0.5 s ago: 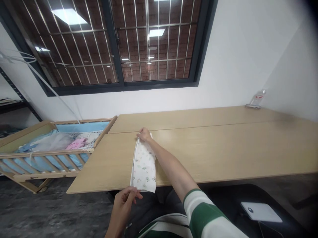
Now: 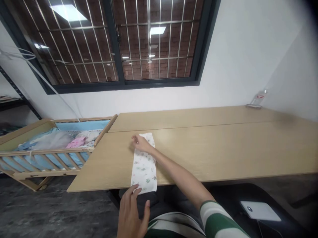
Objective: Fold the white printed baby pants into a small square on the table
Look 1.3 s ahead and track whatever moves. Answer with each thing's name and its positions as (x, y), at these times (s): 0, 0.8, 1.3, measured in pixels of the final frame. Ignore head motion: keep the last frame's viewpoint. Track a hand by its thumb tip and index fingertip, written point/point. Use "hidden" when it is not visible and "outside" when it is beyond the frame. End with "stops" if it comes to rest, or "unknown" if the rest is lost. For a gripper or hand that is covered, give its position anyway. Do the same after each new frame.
left hand: (143, 200)/(139, 188) (145, 198)/(145, 181) (152, 194)/(150, 178)
right hand: (132, 143)/(131, 139) (136, 153)/(133, 146) (143, 142)/(141, 136)

